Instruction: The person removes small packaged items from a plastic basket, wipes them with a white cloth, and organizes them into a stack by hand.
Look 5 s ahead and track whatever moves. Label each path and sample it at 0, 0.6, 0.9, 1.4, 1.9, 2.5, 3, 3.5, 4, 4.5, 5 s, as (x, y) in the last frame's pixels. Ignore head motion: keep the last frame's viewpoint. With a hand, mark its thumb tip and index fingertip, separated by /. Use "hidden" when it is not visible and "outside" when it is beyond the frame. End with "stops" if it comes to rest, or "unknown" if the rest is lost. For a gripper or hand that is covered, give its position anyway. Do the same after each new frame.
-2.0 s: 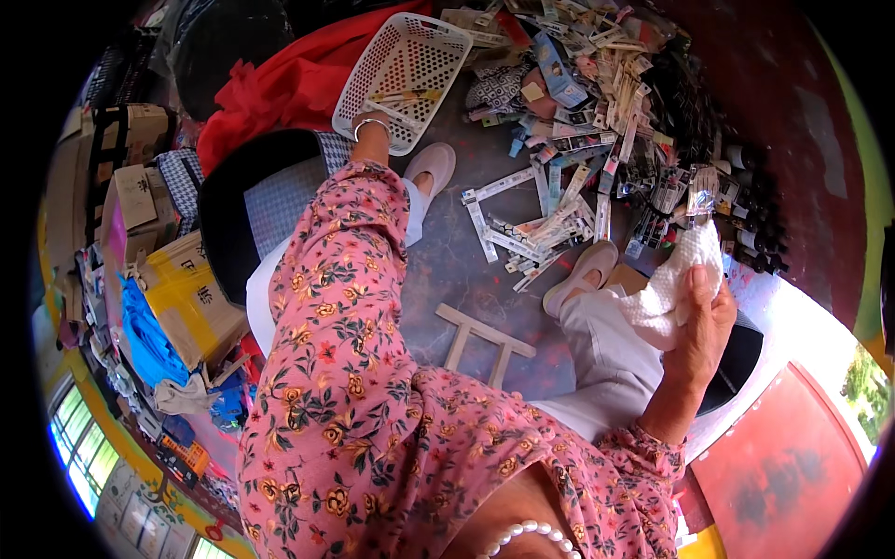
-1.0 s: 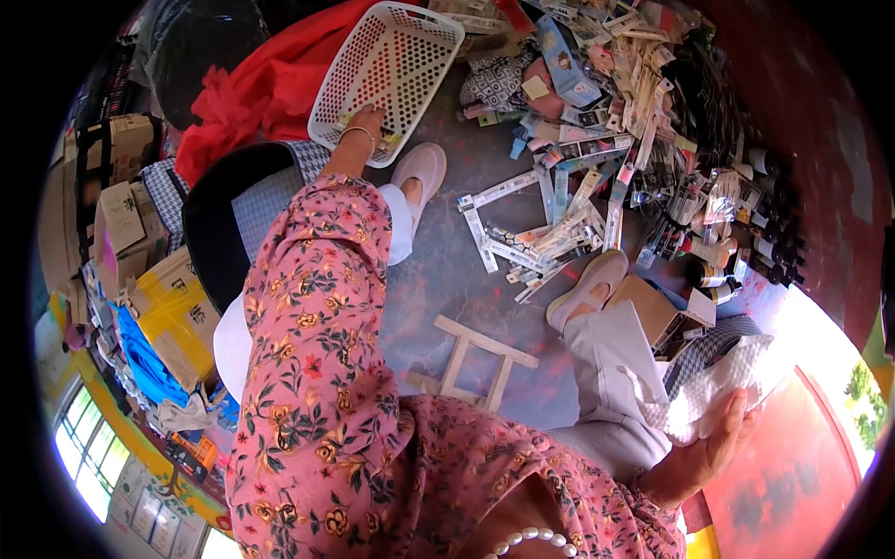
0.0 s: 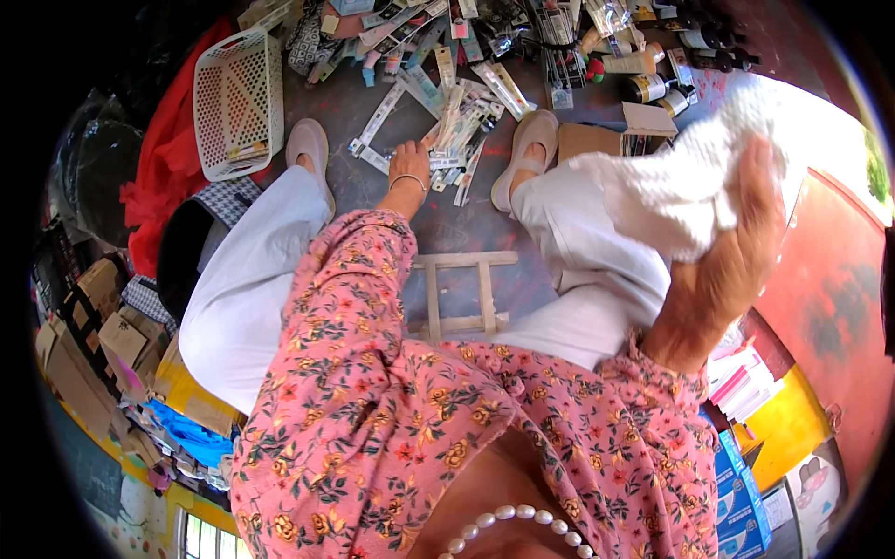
white textured cloth: (685, 175) (682, 182) (681, 194) (670, 180) (679, 181) (511, 96) (414, 148) (384, 155) (395, 171) (436, 166) outside
bunch of long slim packets: (436, 157) (384, 105) (416, 82) (379, 148) (441, 124) (280, 125) (259, 43) (264, 29) (266, 41) (272, 41) (419, 157)
left hand: (423, 170)/(421, 148) (412, 118)/(396, 110) (429, 94)/(405, 105) (374, 111)/(378, 108) (468, 144)/(436, 131) (273, 28)/(297, 37) outside outside outside outside (461, 144)/(461, 115)
right hand: (765, 151)/(743, 114) (750, 169)/(722, 126) (749, 175)/(723, 128) (742, 163)/(719, 114) (749, 162)/(723, 116) (524, 51)/(506, 65) (362, 76)/(369, 69) (335, 112)/(328, 106) (333, 125)/(348, 146) (381, 129)/(395, 138) (460, 21)/outside

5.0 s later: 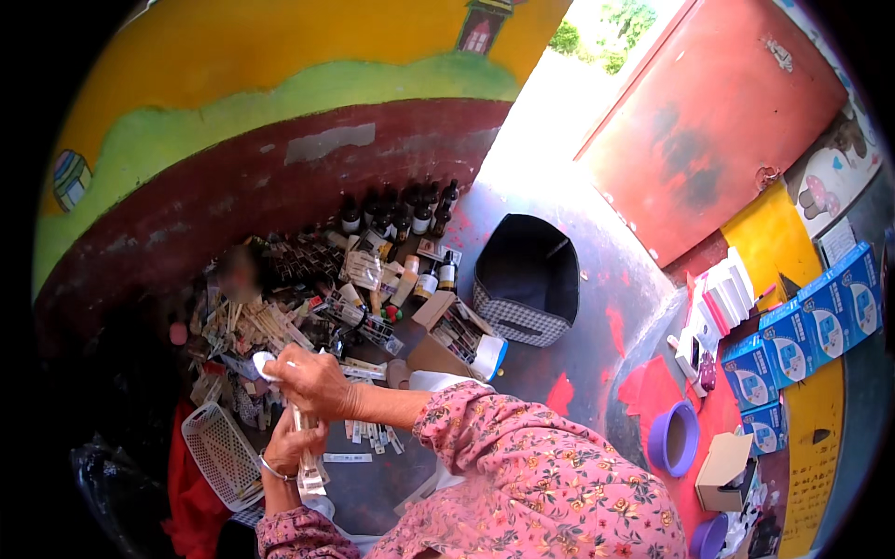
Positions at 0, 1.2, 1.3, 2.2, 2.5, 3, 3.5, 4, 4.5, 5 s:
white textured cloth: (266, 366) (315, 409) (327, 393) (311, 429) (319, 420) (346, 407) (341, 427) (334, 437) (343, 443) (336, 404)
bunch of long slim packets: (306, 440) (278, 415) (273, 413) (276, 419) (278, 402) (285, 406) (288, 414) (276, 413) (289, 414) (295, 380)
left hand: (322, 426)/(321, 413) (252, 392)/(256, 377) (242, 390)/(245, 375) (252, 386)/(261, 376) (254, 385)/(274, 372) (250, 391)/(269, 373) (258, 382)/(273, 366) (250, 391)/(269, 379) (258, 388)/(279, 374) (273, 400)/(279, 380)
right hand: (280, 383)/(271, 366) (283, 400)/(288, 403) (285, 364)/(296, 378) (279, 425)/(300, 415) (300, 427)/(305, 416) (306, 409)/(304, 411) (308, 430)/(310, 427) (294, 432)/(302, 422) (301, 436)/(300, 431) (311, 403)/(313, 400)

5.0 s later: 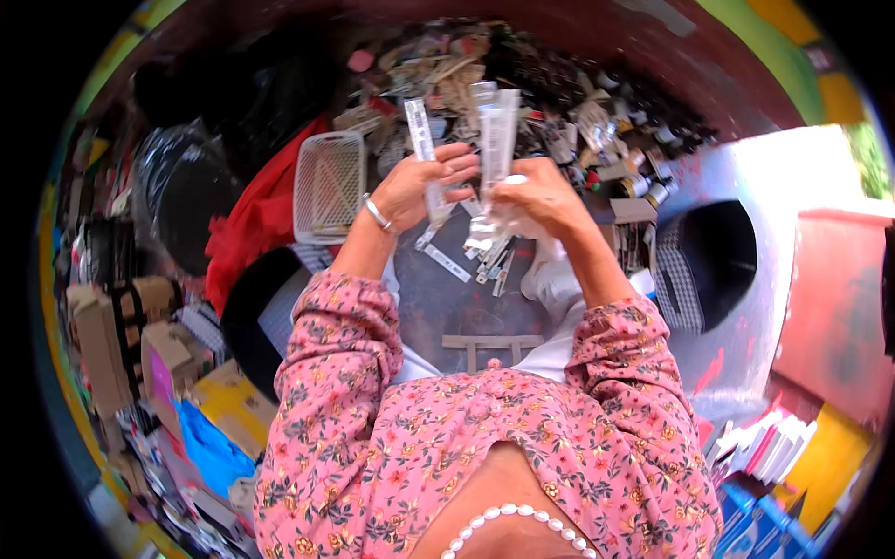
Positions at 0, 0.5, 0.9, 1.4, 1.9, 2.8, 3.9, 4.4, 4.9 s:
white textured cloth: (515, 217) (494, 224) (524, 216) (540, 210) (499, 163) (533, 210) (529, 191) (542, 222) (476, 243)
bunch of long slim packets: (489, 161) (434, 181) (486, 190) (478, 216) (463, 232) (439, 161) (445, 187) (414, 160) (417, 155)
left hand: (449, 163)/(466, 149) (451, 158)/(463, 167) (497, 216)/(501, 192) (491, 211)/(499, 213) (498, 211)/(502, 207) (451, 153)/(460, 147) (438, 142)/(452, 138) (387, 123)/(397, 108) (405, 126)/(415, 112)
right hand: (492, 195)/(490, 193) (467, 191)/(479, 189) (495, 171)/(495, 173) (499, 177)/(514, 173) (485, 160)/(492, 146) (523, 143)/(524, 168) (511, 142)/(511, 155) (521, 174)/(526, 186) (471, 173)/(453, 196)

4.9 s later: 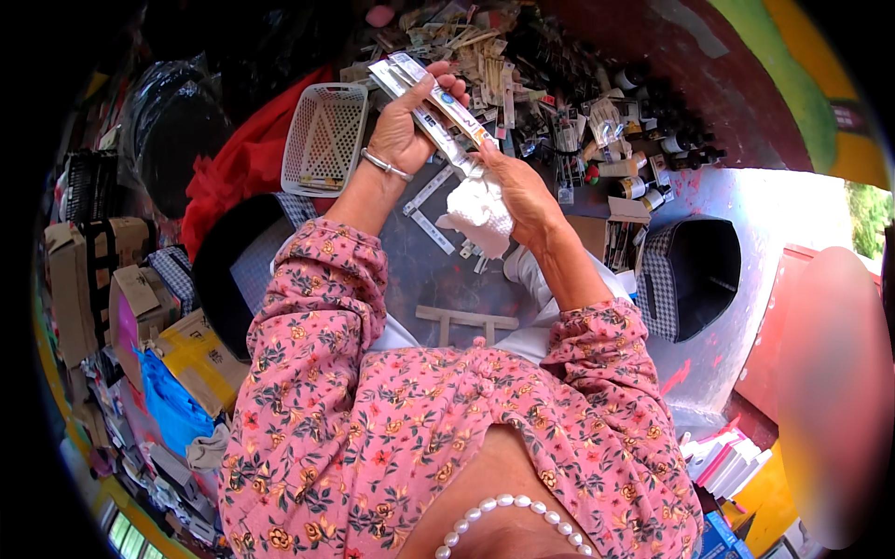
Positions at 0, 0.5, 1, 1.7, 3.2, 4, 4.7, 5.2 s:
white textured cloth: (478, 214) (474, 216) (496, 168) (499, 130) (535, 204) (523, 215) (509, 199) (550, 251)
bunch of long slim packets: (434, 112) (420, 113) (440, 102) (455, 115) (448, 140) (443, 142) (353, 122) (316, 172)
left hand: (427, 79)/(439, 68) (435, 92)/(449, 76) (429, 76)/(456, 74) (463, 107)/(475, 113) (479, 126)/(483, 133) (456, 120)/(466, 124) (353, 101)/(354, 100) (302, 148)/(302, 156)
right hand: (488, 141)/(463, 161) (465, 157)/(458, 161) (501, 144)/(506, 128) (497, 119)/(509, 109) (517, 144)/(519, 170) (499, 156)/(493, 177) (489, 157)/(492, 158) (536, 217)/(542, 212)

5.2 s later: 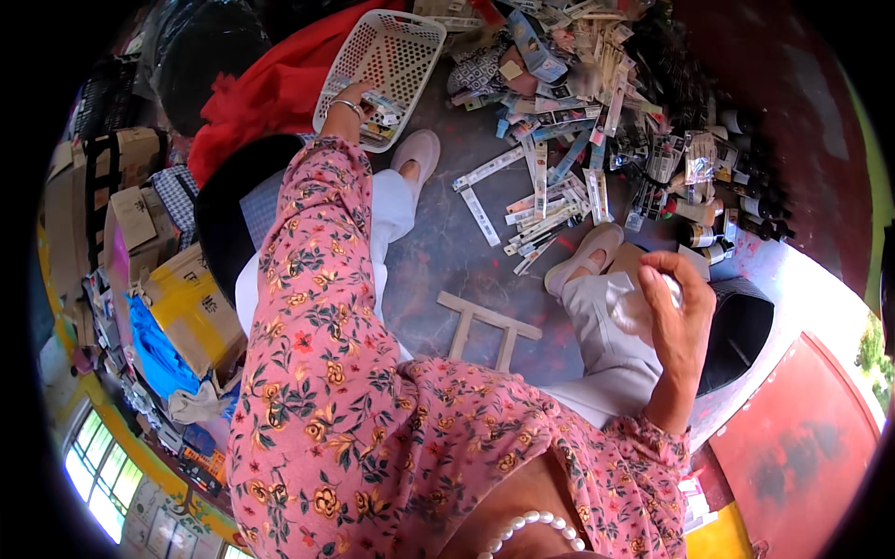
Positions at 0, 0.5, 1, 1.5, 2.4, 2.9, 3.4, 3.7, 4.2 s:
white perforated plastic basket: (382, 77) (382, 77) (358, 77) (372, 81) (582, 134) (628, 215) (636, 198) (654, 181) (652, 190)
white textured cloth: (643, 307) (639, 327) (642, 320) (636, 307) (613, 261) (623, 267) (616, 276) (599, 256) (617, 265)
bunch of long slim packets: (378, 109) (351, 119) (364, 109) (379, 111) (490, 141) (575, 233) (563, 207) (541, 189) (555, 203)
small bunch of yellowish slim packets: (372, 130) hidden hidden hidden (463, 192) (579, 293) (587, 298) (591, 270) (609, 289)
left hand: (368, 79)/(365, 88) (376, 128)/(369, 123) (400, 125)/(393, 118) (407, 123)/(404, 114) (502, 214)/(505, 197) (571, 218)/(569, 192) (555, 175)/(577, 162) (546, 142)/(571, 138) (557, 157)/(568, 158)
right hand: (644, 269)/(647, 261) (649, 288)/(652, 291) (654, 279)/(656, 282) (651, 271)/(652, 273) (637, 179)/(597, 206) (627, 224)/(625, 215) (630, 224)/(618, 212) (625, 209)/(619, 201) (644, 224)/(635, 218)

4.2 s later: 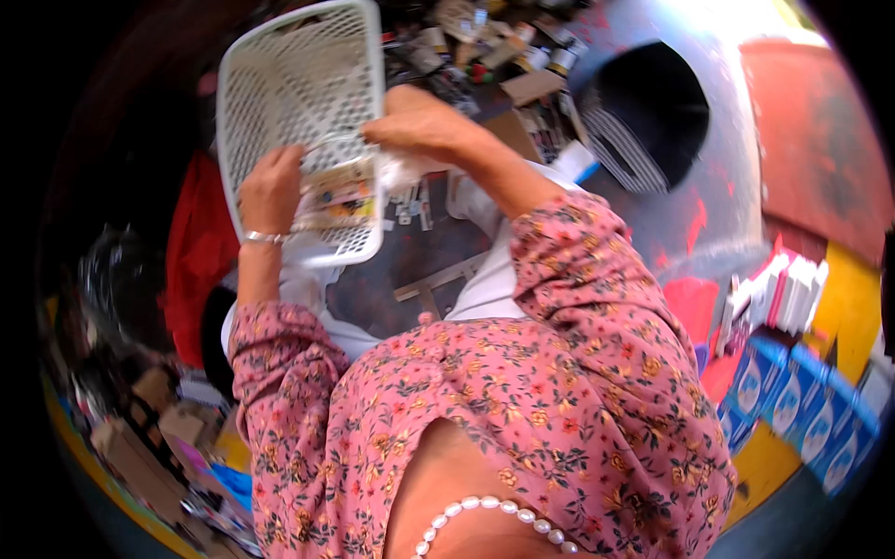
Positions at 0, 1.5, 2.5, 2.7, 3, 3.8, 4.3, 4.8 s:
white perforated plastic basket: (303, 133) (327, 98) (570, 137) (551, 128) stops
white textured cloth: (401, 170) (449, 127) (644, 155) (641, 152) (650, 144) (591, 162) (601, 157) (413, 92)
bunch of long slim packets: (336, 182) (316, 185) (586, 173) (577, 170) (588, 166) (571, 177) stops
small bunch of yellowish slim packets: (336, 210) (366, 184) (580, 191) (567, 188) (574, 185) hidden hidden hidden
left hand: (301, 162)/(307, 154) (338, 159)/(334, 123) (309, 144)/(317, 120) (315, 158)/(325, 134) (325, 165)/(335, 145) (323, 170)/(336, 154) (309, 180)/(312, 168) (277, 150)/(274, 167)
right hand: (373, 132)/(386, 130) (417, 95)/(414, 100) (622, 129)/(624, 125) (609, 118)/(608, 118) (613, 112)/(616, 114) (568, 165)/(570, 166) (564, 171)/(564, 164) (399, 40)/(407, 46)

